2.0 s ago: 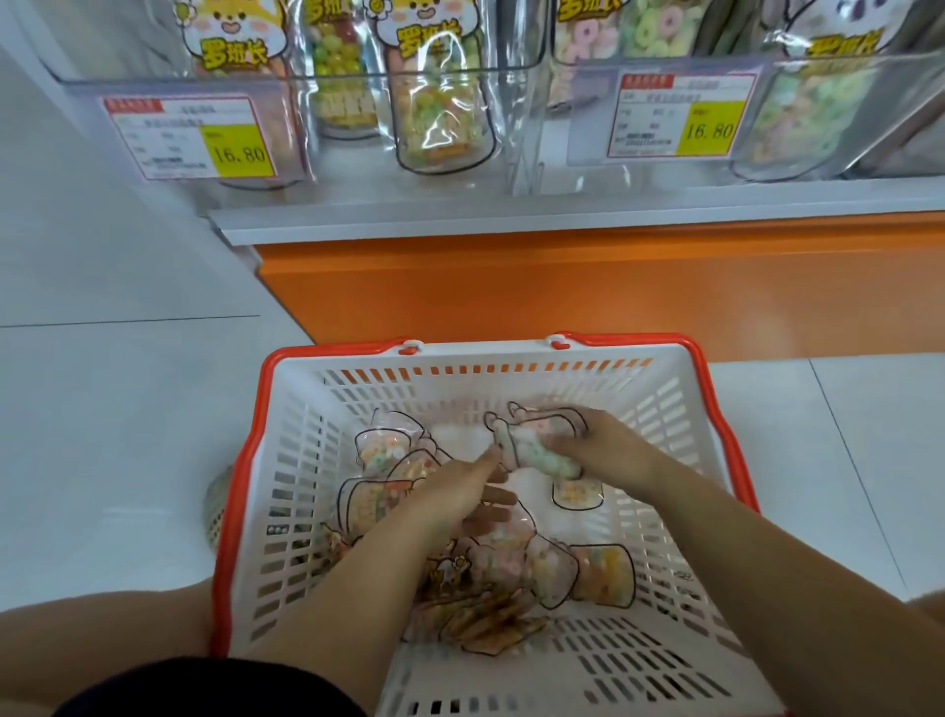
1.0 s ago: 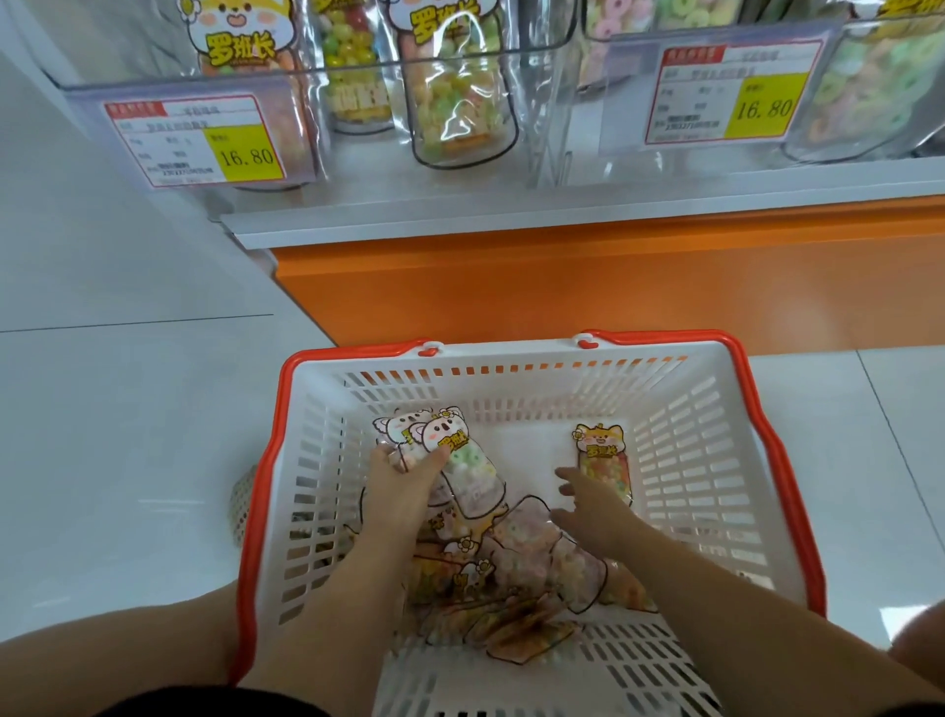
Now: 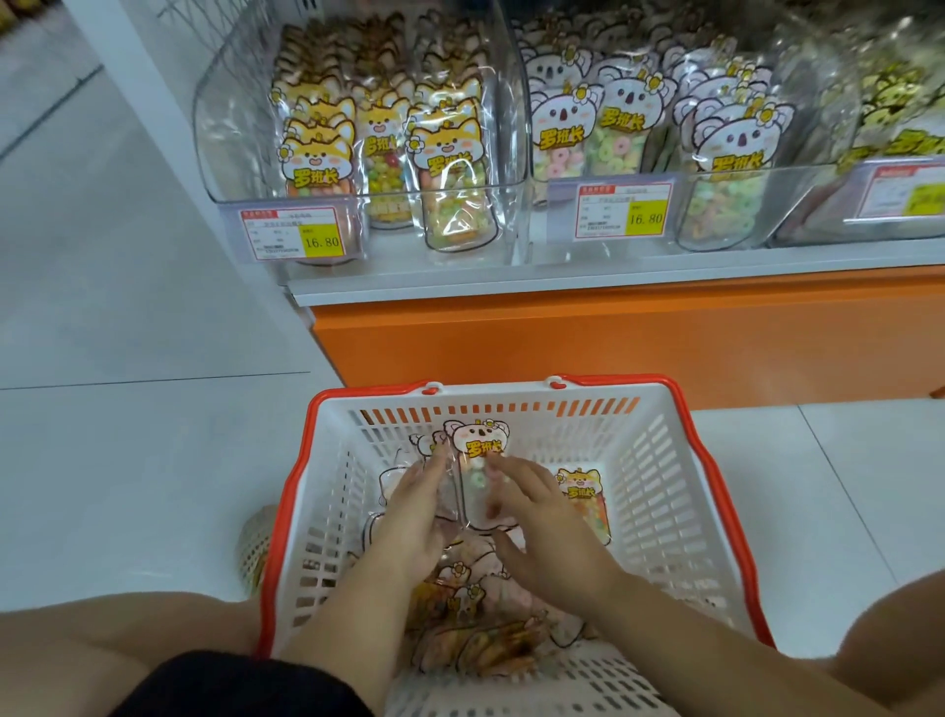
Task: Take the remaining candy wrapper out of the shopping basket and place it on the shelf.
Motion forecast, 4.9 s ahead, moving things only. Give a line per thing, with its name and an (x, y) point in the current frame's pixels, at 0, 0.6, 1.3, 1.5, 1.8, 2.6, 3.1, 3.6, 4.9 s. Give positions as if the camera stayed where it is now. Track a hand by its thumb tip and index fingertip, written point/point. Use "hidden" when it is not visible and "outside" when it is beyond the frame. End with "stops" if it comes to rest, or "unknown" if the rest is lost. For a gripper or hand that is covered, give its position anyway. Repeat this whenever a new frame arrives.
bunch of koala candy packets: (475, 473) (565, 436) (683, 5) (636, 93) (641, 151) (636, 160) (627, 156) (620, 165) (625, 152)
left hand: (456, 446)/(454, 457) (567, 433)/(495, 377) (650, 56)/outside (625, 129)/(588, 29) (634, 190)/(587, 128) (605, 165)/(606, 91) (584, 82)/(621, 52) (611, 117)/(586, 112) (634, 205)/(578, 172)
right hand: (495, 533)/(489, 510) (556, 427)/(552, 420) (658, 57)/outside (633, 145)/(654, 51) (658, 184)/(687, 47) (670, 160)/(662, 133) (654, 157)/(644, 119) (645, 162)/(634, 117) (630, 165)/(634, 118)

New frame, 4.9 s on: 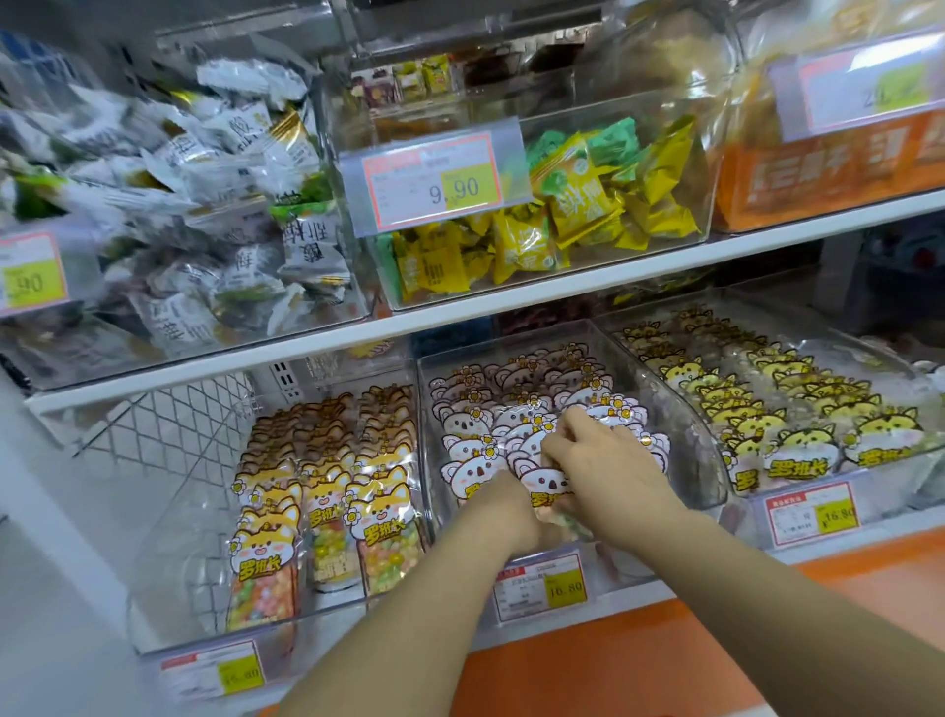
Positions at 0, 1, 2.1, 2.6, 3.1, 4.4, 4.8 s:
left hand: (569, 534)/(514, 494) (562, 502)/(521, 516) (568, 509)/(506, 502) (555, 520)/(519, 528) (560, 522)/(526, 539) outside outside
right hand: (551, 503)/(543, 460) (606, 489)/(633, 491) (596, 500)/(622, 505) (583, 512)/(608, 527) (579, 513)/(615, 533) outside outside

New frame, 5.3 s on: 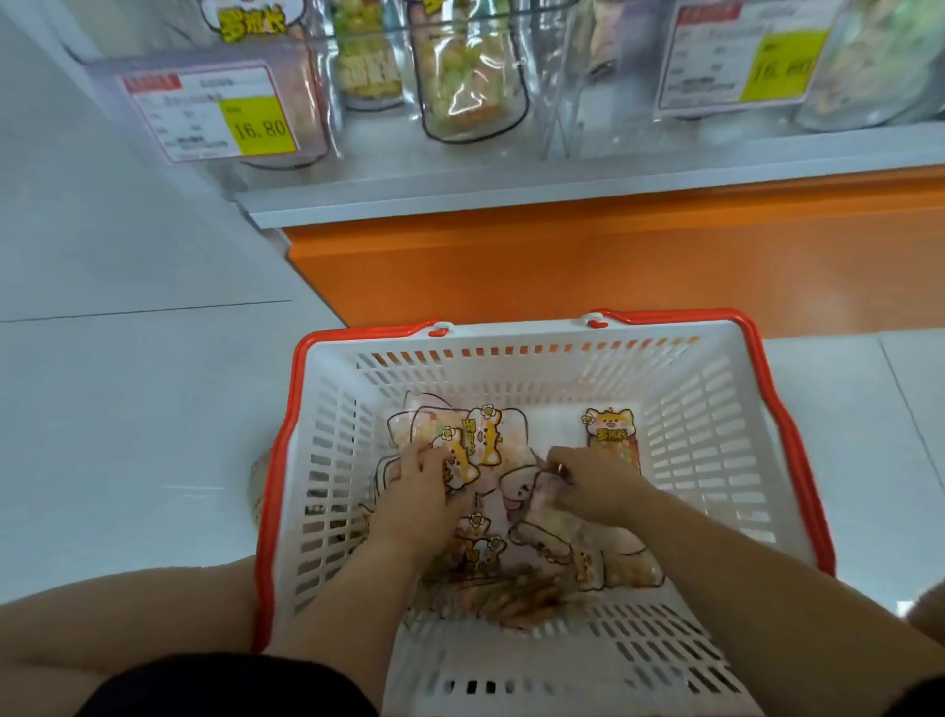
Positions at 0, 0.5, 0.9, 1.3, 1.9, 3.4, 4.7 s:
bunch of koala candy packets: (554, 517) (604, 435) (667, 399) (541, 324) (458, 346) (548, 357) (587, 284)
left hand: (470, 492)/(447, 453) (496, 389)/(502, 281) (514, 241)/(509, 199) (386, 169)/(510, 326) (447, 299)/(483, 292) (467, 298)/(496, 307) (463, 269)/(460, 243)
right hand: (551, 489)/(550, 482) (621, 443)/(626, 411) (677, 411)/(675, 356) (677, 281)/(651, 272) (705, 271)/(692, 223) (614, 268)/(626, 292) (878, 110)/(878, 168)

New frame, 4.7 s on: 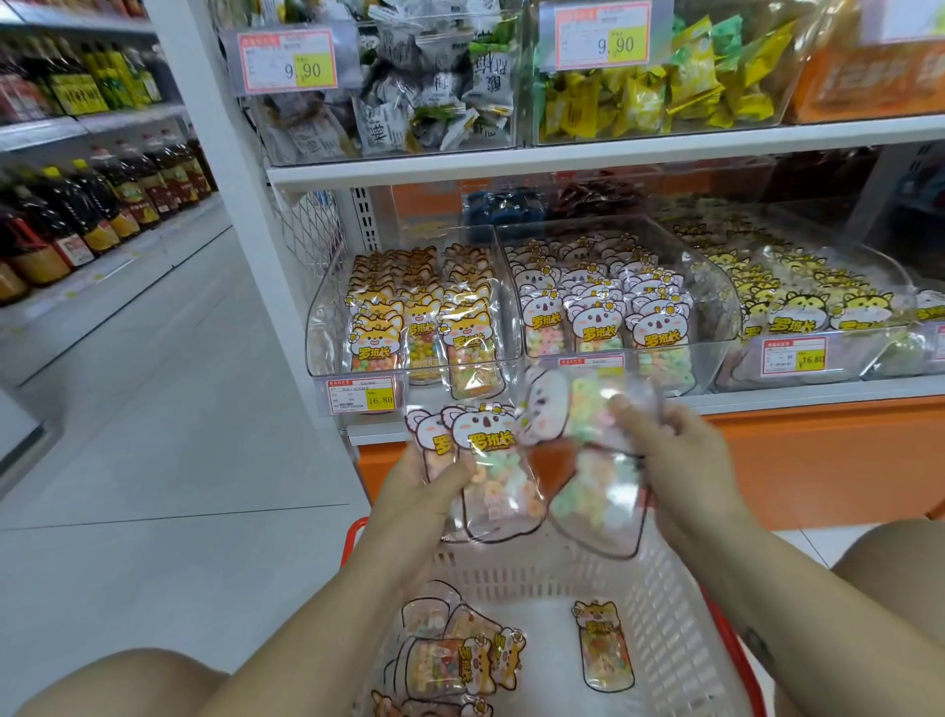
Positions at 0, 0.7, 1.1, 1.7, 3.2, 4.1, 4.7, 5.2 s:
bunch of koala candy packets: (532, 466) (488, 466) (496, 477) (526, 499) (592, 276) (550, 323) (572, 330) (562, 344)
left hand: (476, 459)/(474, 449) (477, 465)/(474, 463) (485, 471)/(483, 467) (512, 493)/(506, 480) (585, 273)/(527, 222) (556, 335)/(538, 280) (576, 350)/(579, 295) (558, 359)/(554, 330)
right hand: (614, 403)/(627, 420) (510, 504)/(488, 501) (537, 547)/(473, 487) (525, 508)/(561, 443) (576, 294)/(579, 269) (551, 351)/(570, 324) (586, 362)/(593, 368) (588, 358)/(581, 355)

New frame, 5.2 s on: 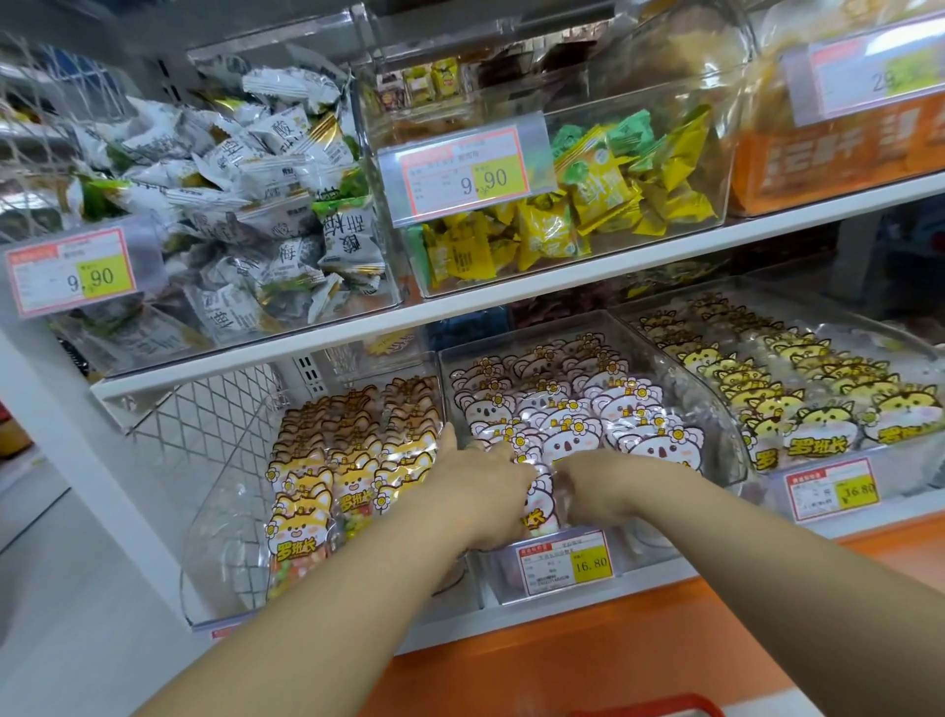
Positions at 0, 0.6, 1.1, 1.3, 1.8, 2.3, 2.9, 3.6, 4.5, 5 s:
bunch of koala candy packets: (532, 495) (527, 504) (525, 507) (520, 503) (519, 502) (511, 506) (511, 509) (513, 507) (521, 502) (513, 504)
left hand: (527, 523)/(519, 478) (514, 451)/(509, 412) (482, 453)/(497, 453) (505, 456)/(502, 443) (478, 428)/(487, 419) (475, 431)/(473, 430) (485, 428)/(479, 424) (484, 425)/(476, 424) (498, 428)/(503, 410) (501, 440)/(502, 436)
right hand: (568, 510)/(560, 499) (542, 533)/(555, 493) (534, 534)/(545, 489) (524, 536)/(553, 501) (534, 522)/(558, 477) (533, 541)/(517, 442) (532, 543)/(519, 450) (530, 548)/(518, 452) (537, 495)/(528, 424) (503, 532)/(531, 551)

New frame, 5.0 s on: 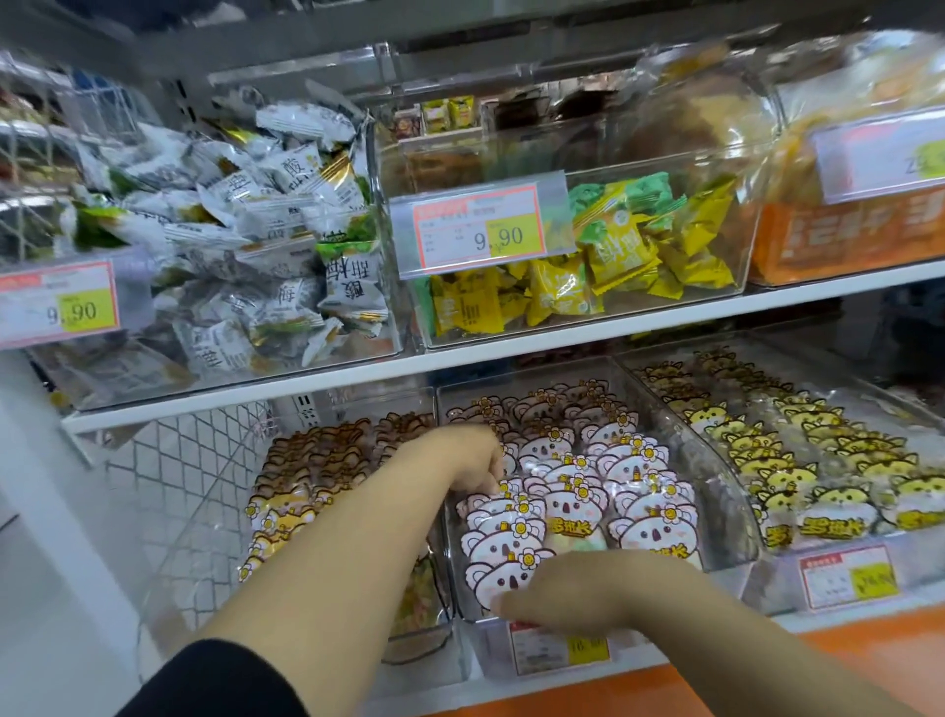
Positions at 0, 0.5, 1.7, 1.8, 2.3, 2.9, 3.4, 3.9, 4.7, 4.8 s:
bunch of koala candy packets: (573, 514) (573, 514) (573, 514) (573, 514) (592, 515) (595, 497) (586, 499) (587, 525) (574, 521) (574, 521)
bunch of koala candy packets: (506, 565) (504, 552) (540, 568) (542, 566) (528, 569) stops
left hand: (497, 489)/(498, 483) (501, 449)/(495, 441) (547, 592)/(557, 512) (543, 586)/(553, 512) (577, 580)/(558, 510) (574, 545)/(566, 447) (572, 535)/(541, 458) (607, 528)/(577, 477) (545, 608)/(555, 581) (525, 697)/(540, 667)
right hand: (494, 599)/(522, 617) (472, 607)/(525, 632) (579, 571)/(588, 576) (580, 568)/(586, 570) (596, 564)/(620, 569) (589, 566)/(592, 572) (596, 562)/(596, 574) (643, 572)/(654, 572) (594, 599)/(588, 587) (571, 691)/(563, 669)

